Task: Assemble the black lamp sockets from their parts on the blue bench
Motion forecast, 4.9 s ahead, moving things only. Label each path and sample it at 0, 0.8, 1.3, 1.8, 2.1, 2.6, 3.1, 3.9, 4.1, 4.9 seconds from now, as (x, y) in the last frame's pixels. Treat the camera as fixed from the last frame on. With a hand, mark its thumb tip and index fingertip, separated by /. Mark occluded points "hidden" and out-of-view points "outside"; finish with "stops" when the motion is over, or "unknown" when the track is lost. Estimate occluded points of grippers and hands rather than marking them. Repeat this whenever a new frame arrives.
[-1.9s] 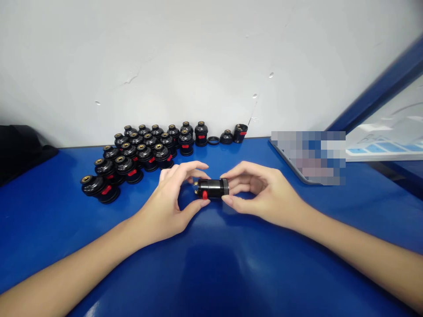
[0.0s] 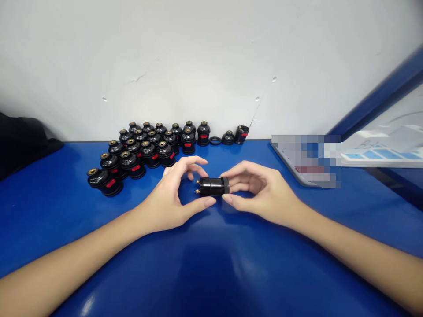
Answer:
left hand: (211, 195)/(205, 166) (213, 198)/(205, 161) (212, 196)/(207, 166) (212, 196)/(205, 162) (212, 199)/(208, 164) (211, 194)/(206, 163) (210, 192)/(206, 165) (210, 194)/(208, 172) (211, 198)/(207, 176) (210, 184)/(206, 188)

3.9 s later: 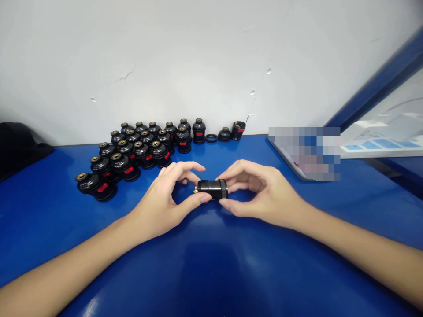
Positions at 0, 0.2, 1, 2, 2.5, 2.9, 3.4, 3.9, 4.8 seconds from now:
black lamp socket body with red switch and collar: (211, 189) (212, 190) (212, 187) (206, 182) (209, 186) (215, 188) stops
black domed socket cap: (224, 132) (224, 132) (224, 132) (224, 132) (224, 132) (224, 132) (223, 134) (220, 136) (194, 179)
left hand: (207, 195)/(204, 173) (208, 200)/(202, 177) (206, 185)/(203, 190) (203, 188)/(204, 167) (206, 195)/(209, 172) (206, 196)/(216, 175) (205, 196)/(211, 182) (195, 187)/(204, 173) (193, 187)/(198, 170)
right hand: (221, 207)/(222, 185) (219, 207)/(222, 185) (223, 202)/(222, 184) (216, 206)/(212, 174) (232, 166)/(224, 155) (233, 131)/(227, 125) (225, 129)/(223, 130) (222, 134)/(217, 133) (219, 211)/(212, 165)

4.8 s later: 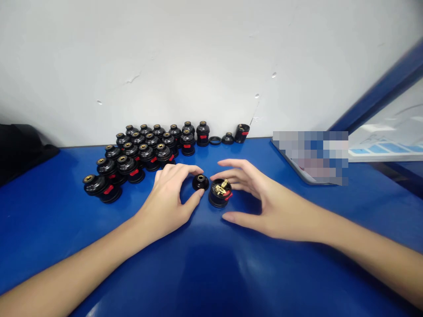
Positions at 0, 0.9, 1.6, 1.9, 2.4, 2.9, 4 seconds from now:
black lamp socket body with red switch and collar: (220, 193) (224, 183) (225, 187) (225, 187) (224, 189) (226, 185) (223, 191)
black domed socket cap: (200, 182) (203, 178) (205, 183) (204, 189) (205, 187) (206, 185) (204, 191)
left hand: (199, 190)/(204, 173) (206, 186)/(210, 170) (210, 191)/(211, 178) (209, 196)/(214, 182) (209, 188)/(210, 179) (215, 200)/(211, 170) (213, 201)/(212, 184)
right hand: (226, 215)/(218, 168) (228, 193)/(226, 178) (227, 199)/(224, 183) (226, 198)/(224, 182) (227, 199)/(224, 182) (226, 197)/(225, 180) (224, 203)/(225, 184)

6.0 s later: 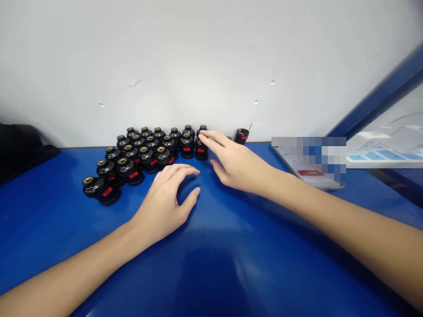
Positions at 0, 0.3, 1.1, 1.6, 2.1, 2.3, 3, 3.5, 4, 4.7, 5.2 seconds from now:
black lamp socket body with red switch: (242, 137) (242, 137) (240, 139) (221, 168) (209, 193) (209, 191) (208, 191) (208, 191) (208, 189) (207, 186) (210, 192)
black threaded ring: (215, 144) (215, 144) (215, 144) (215, 144) (215, 144) (215, 144) (215, 149) (221, 179) (227, 184) (223, 187) (226, 194)
left hand: (195, 188)/(200, 175) (194, 188)/(200, 175) (195, 188)/(200, 176) (197, 189)/(201, 175) (208, 201)/(206, 187) (207, 201)/(207, 188) (207, 202)/(206, 189) (208, 202)/(207, 188) (206, 200)/(213, 176) (213, 197)/(210, 179) (213, 186)/(211, 197)
right hand: (215, 157)/(197, 137) (216, 152)/(201, 132) (241, 146)/(237, 138) (232, 171)/(216, 164) (235, 195)/(200, 187) (235, 181)/(210, 174) (224, 161)/(213, 156) (238, 199)/(219, 190) (227, 192)/(221, 174) (225, 201)/(220, 178) (229, 201)/(224, 192)

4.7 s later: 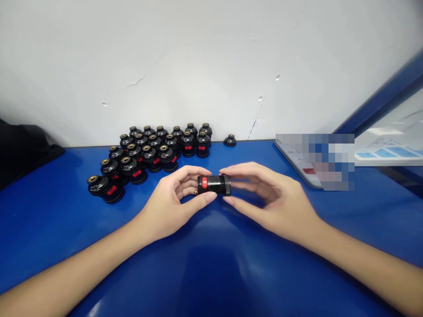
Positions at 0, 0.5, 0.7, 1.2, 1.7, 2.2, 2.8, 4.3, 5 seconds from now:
black lamp socket body with red switch: (211, 184) (213, 190) (212, 188) (212, 190) (213, 192) (216, 191) stops
black threaded ring: (227, 185) (230, 192) (229, 191) (229, 189) (231, 190) stops
left hand: (217, 195)/(213, 177) (217, 184)/(214, 195) (217, 188)/(215, 189) (219, 201)/(218, 185) (216, 204)/(221, 175) (212, 185)/(210, 178) (209, 181)/(212, 178) (217, 205)/(207, 163) (217, 203)/(208, 165)
right hand: (228, 200)/(223, 177) (232, 200)/(228, 191) (231, 203)/(227, 189) (226, 208)/(224, 181) (227, 210)/(226, 185) (228, 211)/(228, 184) stops

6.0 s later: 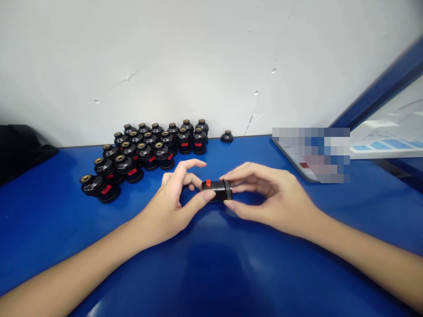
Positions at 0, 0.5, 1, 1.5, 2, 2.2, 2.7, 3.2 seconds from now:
black lamp socket body with red switch: (214, 189) (215, 188) (214, 191) (214, 192) (206, 184) (210, 188) (216, 193) (218, 195)
black threaded ring: (228, 189) (230, 188) (228, 191) (227, 193) (217, 189) (212, 200) (215, 205) (216, 207)
left hand: (212, 195)/(204, 165) (216, 202)/(201, 158) (215, 196)/(201, 161) (213, 198)/(200, 173) (209, 191)/(190, 161) (211, 196)/(197, 162) (209, 204)/(208, 172) (199, 192)/(202, 166)
right hand: (226, 207)/(224, 185) (227, 207)/(226, 183) (227, 207)/(225, 184) (226, 211)/(223, 187) (223, 208)/(219, 177) (231, 186)/(223, 170) (230, 148)/(222, 139) (227, 148)/(219, 146)

